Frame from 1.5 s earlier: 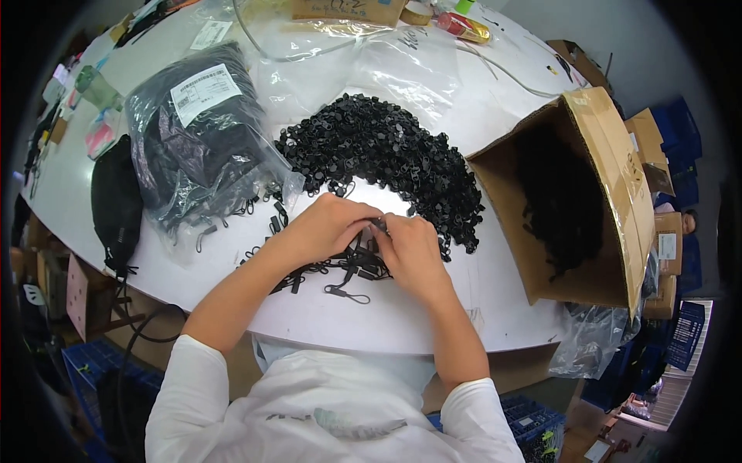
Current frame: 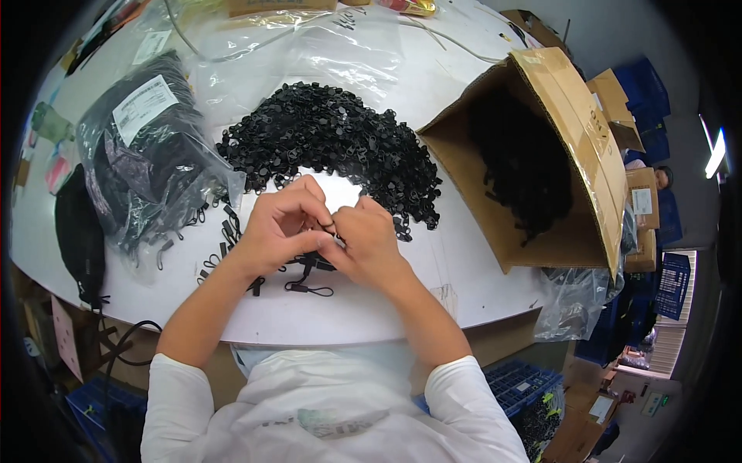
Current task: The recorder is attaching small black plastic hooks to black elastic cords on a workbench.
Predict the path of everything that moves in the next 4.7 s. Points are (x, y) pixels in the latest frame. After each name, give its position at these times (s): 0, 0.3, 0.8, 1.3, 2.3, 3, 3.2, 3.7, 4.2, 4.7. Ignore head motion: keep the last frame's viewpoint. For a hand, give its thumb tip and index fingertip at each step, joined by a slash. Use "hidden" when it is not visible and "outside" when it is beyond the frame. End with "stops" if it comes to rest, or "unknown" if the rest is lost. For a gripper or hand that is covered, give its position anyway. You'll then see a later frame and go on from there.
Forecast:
black cord loop with plastic tab: (332, 230) (322, 218) (334, 241) hidden hidden hidden hidden hidden hidden hidden
black cord loop with plastic tab: hidden hidden hidden hidden (324, 235) (325, 208) (328, 210) (348, 233) (338, 218) (333, 213)
left hand: (330, 241)/(326, 229) (316, 203)/(314, 199) (263, 172)/(253, 186) (263, 176)/(257, 149) (225, 196)/(208, 185) (221, 197)/(213, 193) (283, 189)/(279, 182) (312, 201)/(303, 203) (313, 209)/(305, 210) (317, 207)/(309, 210)
right hand: (320, 237)/(334, 234) (321, 233)/(322, 230) (333, 246)/(339, 249) (522, 177)/(513, 173) (317, 237)/(333, 246) (330, 222)/(322, 228) (334, 225)/(335, 239) (350, 242)/(359, 240) (335, 225)/(332, 219) (338, 223)/(336, 213)

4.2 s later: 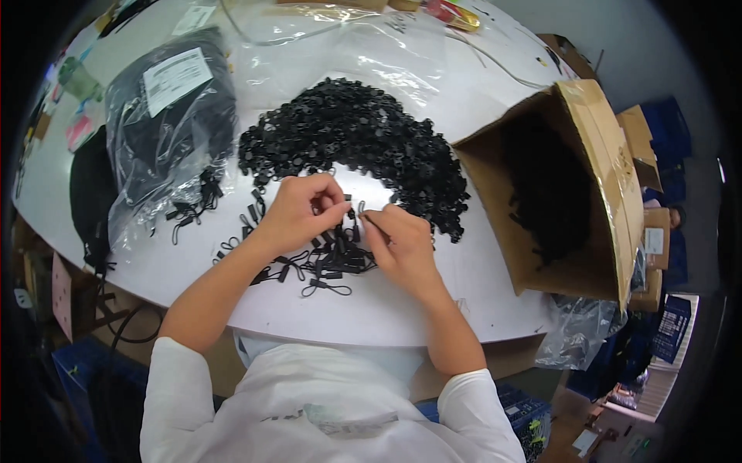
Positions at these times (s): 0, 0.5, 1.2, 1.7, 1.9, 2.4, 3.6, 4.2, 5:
black cord loop with plastic tab: (370, 220) (366, 214) (364, 209) (382, 224) (374, 230) (388, 232) (377, 191) (348, 193) (345, 193)
small black plastic hook: hidden hidden hidden hidden hidden hidden (361, 182) (340, 183) (340, 184)
left hand: (346, 207)/(337, 207) (351, 206)/(341, 208) (355, 214)/(345, 215) (366, 200)/(349, 210) (362, 211)/(343, 224) (284, 185)/(268, 176) (359, 168)/(355, 172) (336, 168)/(334, 172) (337, 171)/(333, 174)
right hand: (367, 227)/(364, 220) (369, 225)/(369, 215) (364, 228)/(364, 223) (372, 218)/(374, 214) (361, 232)/(369, 225) (376, 227)/(382, 224) (358, 195)/(363, 176) (355, 198)/(349, 184) (370, 211)/(350, 194)

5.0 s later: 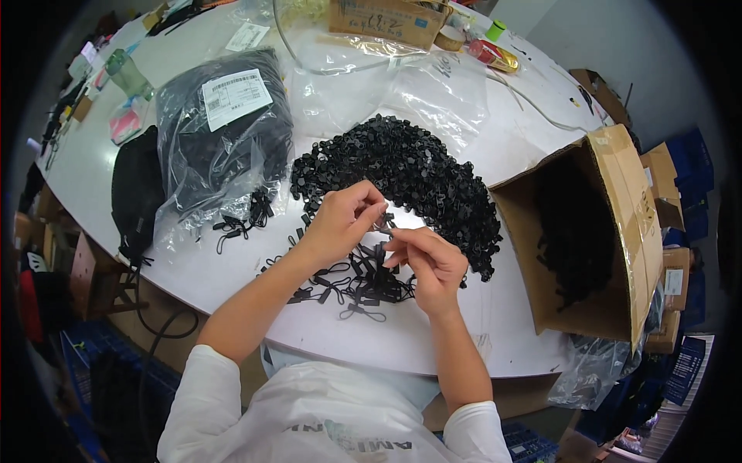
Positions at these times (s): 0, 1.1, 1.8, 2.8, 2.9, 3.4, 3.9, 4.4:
black cord loop with plastic tab: (387, 228) (397, 247) (396, 242) (403, 241) (406, 243) (407, 254) (410, 267) hidden
small black plastic hook: (384, 219) (390, 235) (392, 235) (400, 233) (402, 235) hidden hidden hidden
left hand: (381, 206)/(377, 209) (393, 219)/(390, 220) (382, 238)/(392, 230) (393, 232)/(397, 227) (397, 235)/(397, 233) (398, 252)/(397, 243) (378, 231)/(359, 225) (335, 214)/(316, 200)
right hand: (409, 246)/(393, 230) (386, 250)/(394, 248) (394, 245)/(399, 244) (397, 246)/(407, 249) (397, 247)/(409, 252) (396, 261)/(409, 265) (394, 266)/(409, 269) (561, 244)/(561, 228)

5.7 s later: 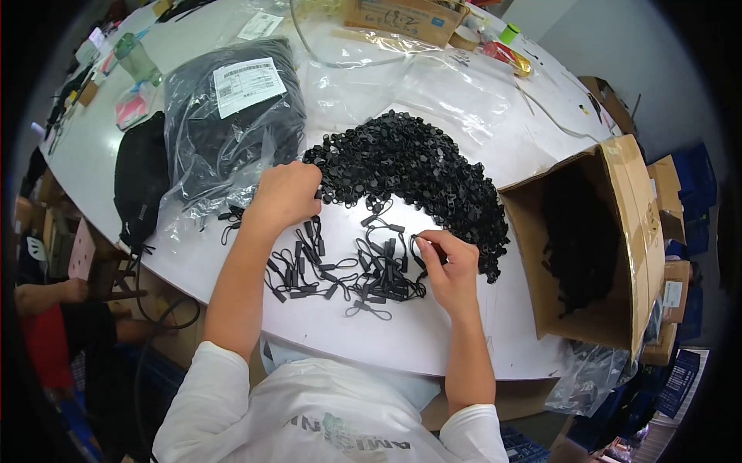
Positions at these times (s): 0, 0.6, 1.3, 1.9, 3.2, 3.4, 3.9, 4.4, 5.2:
black cord loop with plastic tab: (429, 248) (396, 239) (417, 247) (421, 252) (409, 249) (410, 242) (403, 251) (521, 257) hidden
bunch of black cord loops: hidden hidden hidden hidden hidden hidden hidden (395, 279) (380, 268)
small black plastic hook: hidden (391, 234) (413, 240) (415, 246) (408, 251) (413, 241) hidden hidden hidden
left hand: (312, 199)/(304, 193) (385, 229)/(378, 225) (412, 231)/(402, 242) (415, 233)/(420, 233) (408, 242)/(404, 238) (408, 239)/(396, 238) (404, 243)/(395, 240) (367, 181)/(343, 195) (366, 184)/(344, 181)
right hand: (422, 240)/(420, 237) (397, 246)/(400, 241) (409, 249)/(416, 241) (407, 256)/(416, 251) (403, 261)/(415, 271) (403, 250)/(408, 265) (396, 256)/(404, 264) (524, 262)/(526, 258) (374, 272)/(381, 260)

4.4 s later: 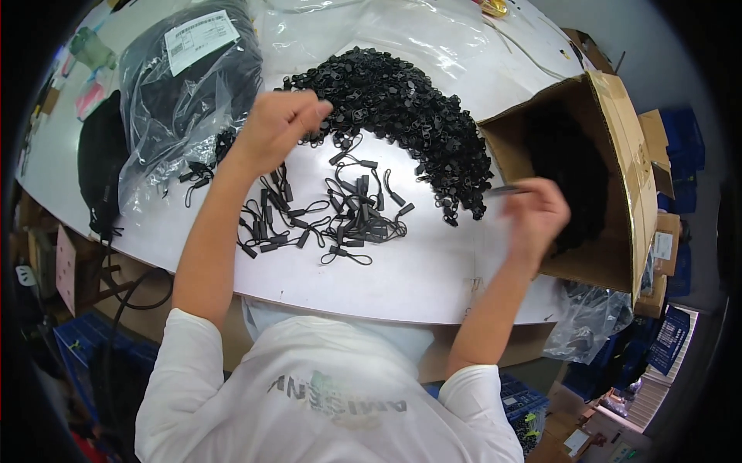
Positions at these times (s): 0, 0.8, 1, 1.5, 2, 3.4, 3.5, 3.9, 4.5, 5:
bunch of black cord loops: (371, 218) (353, 208) (394, 186) (413, 186) (411, 195) (379, 203) (381, 203) (383, 199) (379, 192) (395, 194)
left hand: (330, 113)/(306, 133) (331, 120)/(308, 120) (315, 143)/(298, 130) (293, 143)/(289, 134) (283, 145)/(280, 135) (376, 176)/(361, 176) (376, 178)/(362, 177) (370, 182)/(364, 179) (370, 180)/(359, 178) (385, 170)/(371, 195)
right hand: (512, 194)/(514, 191) (349, 214)/(355, 201) (400, 172)/(403, 181) (420, 173)/(408, 174) (410, 187)/(401, 195) (375, 195)/(379, 194) (376, 198)/(381, 198) (377, 201)/(383, 205) (373, 199)/(379, 199) (383, 189)/(386, 167)

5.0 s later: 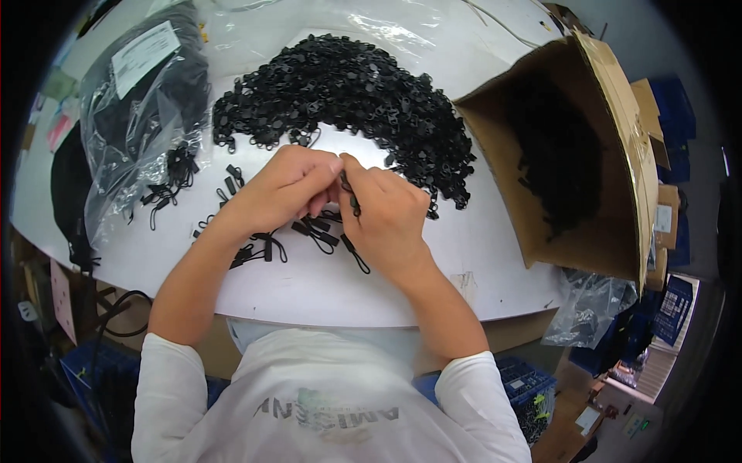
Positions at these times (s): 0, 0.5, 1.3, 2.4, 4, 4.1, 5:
bunch of black cord loops: (350, 194) (355, 192) (320, 183) (364, 202) (349, 199) (348, 199) (342, 187)
left hand: (341, 166)/(330, 195) (337, 149)/(343, 157) (313, 173)/(327, 163) (330, 171)/(332, 166) (313, 188)/(309, 183) (313, 188)/(309, 183) (327, 185)/(320, 183)
right hand: (345, 187)/(343, 162) (335, 191)/(344, 187) (322, 189)/(334, 189) (333, 193)/(338, 193) (349, 191)/(360, 191) (348, 193)/(358, 192) (349, 201)/(354, 203)

